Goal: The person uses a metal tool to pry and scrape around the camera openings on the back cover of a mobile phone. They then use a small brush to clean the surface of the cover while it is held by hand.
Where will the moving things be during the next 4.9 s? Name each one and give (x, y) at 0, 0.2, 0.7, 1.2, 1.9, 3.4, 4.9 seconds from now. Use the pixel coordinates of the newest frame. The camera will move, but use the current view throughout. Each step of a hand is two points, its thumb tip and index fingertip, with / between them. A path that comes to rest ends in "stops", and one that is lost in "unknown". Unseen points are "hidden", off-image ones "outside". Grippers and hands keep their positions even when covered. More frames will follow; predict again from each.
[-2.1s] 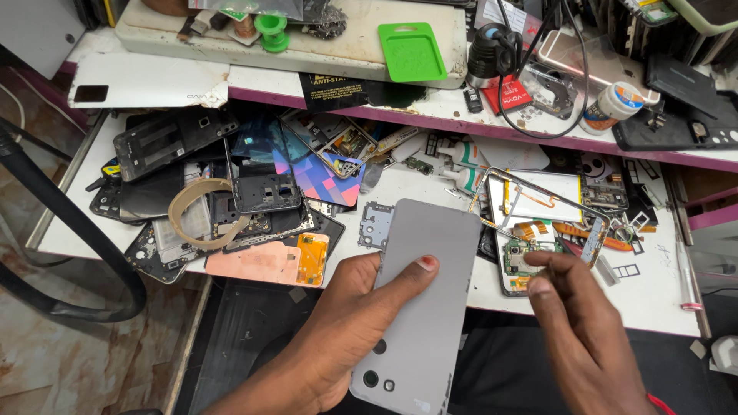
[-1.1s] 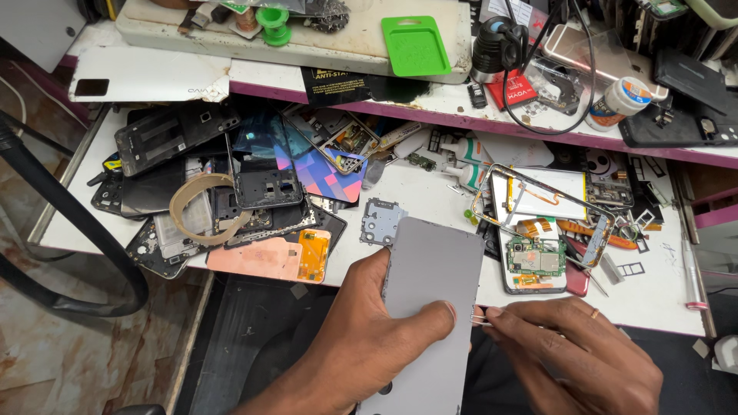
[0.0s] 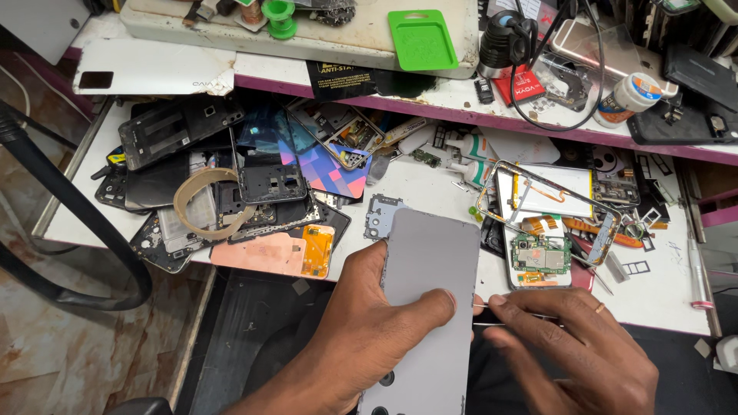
grey phone back cover: (422, 322) (425, 321) (443, 324) (442, 328) (438, 318) (443, 329) (441, 328)
metal tweezers: (513, 319) (512, 317) (525, 335) (522, 337) stops
left hand: (444, 300)/(456, 274) (453, 300)/(458, 275) (461, 319)/(464, 279) (461, 326)/(463, 283) (458, 318)/(460, 281) (462, 327)/(460, 280) (459, 323)/(450, 289)
right hand: (494, 329)/(498, 308) (501, 327)/(503, 303) (506, 340)/(502, 318) (504, 344)/(499, 327) (512, 347)/(505, 326) (506, 344)/(499, 325) (502, 344)/(496, 324)

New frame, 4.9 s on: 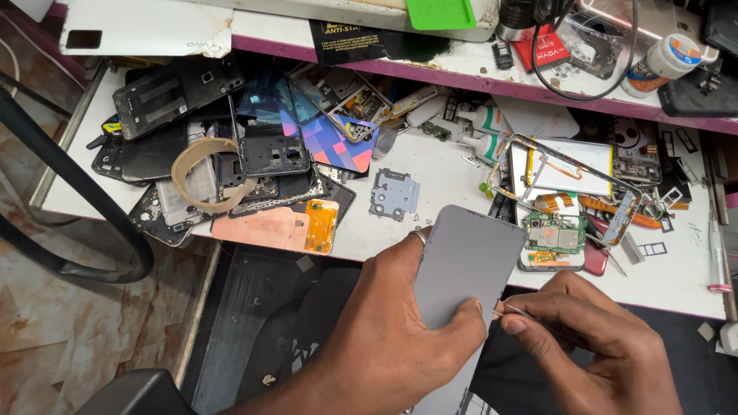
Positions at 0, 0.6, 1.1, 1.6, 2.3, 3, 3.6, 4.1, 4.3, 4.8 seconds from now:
grey phone back cover: (453, 311) (444, 310) (447, 310) (436, 307) stops
metal tweezers: (530, 320) (531, 317) (532, 315) (523, 310) (516, 306) stops
left hand: (473, 307)/(463, 271) (468, 302)/(470, 275) (469, 305)/(468, 272) (465, 291)/(465, 268) (464, 290)/(467, 266) (456, 284)/(457, 263) (457, 284)/(453, 259) (461, 284)/(457, 259) (456, 281)/(448, 264) (459, 286)/(448, 268)
right hand: (513, 327)/(508, 307) (515, 327)/(507, 307) (516, 321)/(510, 305) (516, 316)/(520, 293) (518, 312)/(513, 289) (516, 313)/(512, 282) (516, 312)/(518, 287) (511, 310)/(508, 281) stops

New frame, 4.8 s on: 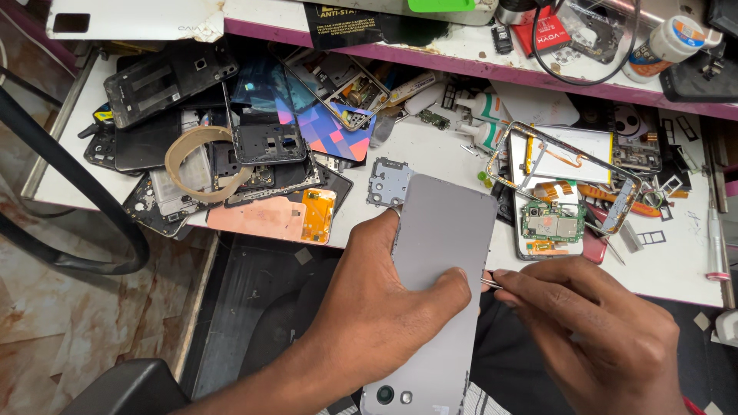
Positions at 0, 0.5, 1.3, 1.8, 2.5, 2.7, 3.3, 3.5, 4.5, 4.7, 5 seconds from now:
grey phone back cover: (432, 300) (432, 302) (432, 301) (440, 312) (440, 313) (439, 311) (440, 315) (442, 315) (438, 314) stops
metal tweezers: (513, 294) (513, 294) (527, 281) (530, 276) (527, 281) (527, 281) (527, 284) (531, 282) (520, 307) (516, 303) (521, 293)
left hand: (458, 278)/(447, 259) (464, 275)/(465, 254) (463, 279)/(473, 252) (465, 303)/(484, 266) (462, 303)/(491, 267) (462, 301)/(490, 264) (464, 306)/(491, 273) (466, 305)/(492, 273) (464, 308)/(490, 268) (464, 300)/(490, 260) (461, 301)/(484, 264)
right hand: (510, 300)/(505, 271) (532, 312)/(511, 276) (525, 292)/(529, 262) (534, 289)/(534, 264) (536, 293)/(529, 267) (536, 294)/(528, 266) (535, 293)/(531, 268) (537, 288)/(533, 265) (535, 321)/(519, 287) (526, 318)/(516, 291) (527, 299)/(520, 274)

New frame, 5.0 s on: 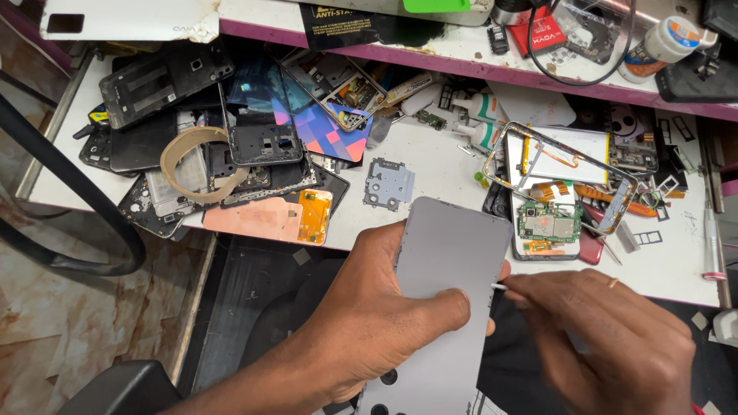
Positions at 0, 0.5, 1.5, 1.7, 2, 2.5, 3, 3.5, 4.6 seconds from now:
metal tweezers: (521, 294) (516, 309) (517, 294) stops
left hand: (462, 302)/(485, 265) (461, 306)/(489, 267) (463, 299)/(480, 265) (465, 301)/(478, 264) (466, 299)/(480, 265) (460, 300)/(475, 261) stops
right hand: (528, 300)/(521, 275) (531, 325)/(515, 292) (517, 306)/(515, 282) (517, 305)/(515, 277) (514, 306)/(512, 281) (526, 310)/(517, 281) (515, 316)/(517, 289) (519, 318)/(510, 288) (518, 311)/(516, 287)

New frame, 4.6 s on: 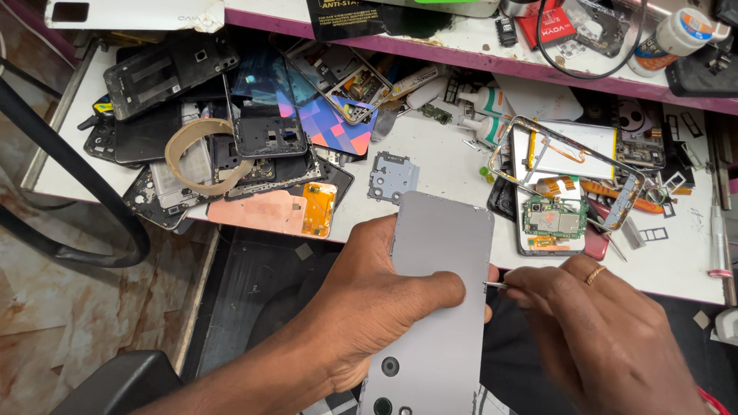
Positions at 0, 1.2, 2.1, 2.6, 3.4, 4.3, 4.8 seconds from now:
grey phone back cover: (430, 305) (426, 303) (423, 301) (423, 301) (421, 300) (415, 262) (462, 220)
metal tweezers: (515, 289) (515, 289) (515, 290) (517, 291) (514, 289) (515, 309) (536, 310)
left hand: (460, 290)/(474, 253) (455, 286)/(470, 246) (453, 283)/(468, 248) (451, 283)/(466, 246) (453, 281)/(467, 244) (442, 226)/(444, 218) (480, 260)/(490, 246)
right hand: (519, 305)/(517, 281) (521, 312)/(521, 284) (524, 308)/(521, 279) (521, 314)/(523, 281) (522, 309)/(524, 279) (510, 323)/(509, 294) (504, 323)/(505, 318)

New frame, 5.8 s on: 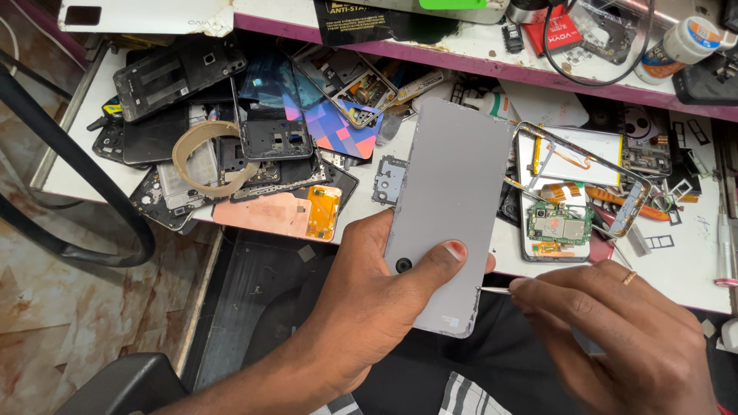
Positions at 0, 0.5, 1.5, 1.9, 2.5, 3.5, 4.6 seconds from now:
metal tweezers: (514, 292) (505, 299) (511, 298) (512, 300) (508, 300) (508, 301) (504, 307)
right hand: (537, 313)/(525, 285) (526, 319)/(510, 288) (515, 321)/(511, 283) (515, 322)/(515, 287) (519, 323)/(516, 294) (525, 324)/(520, 295) (521, 335)/(509, 302)

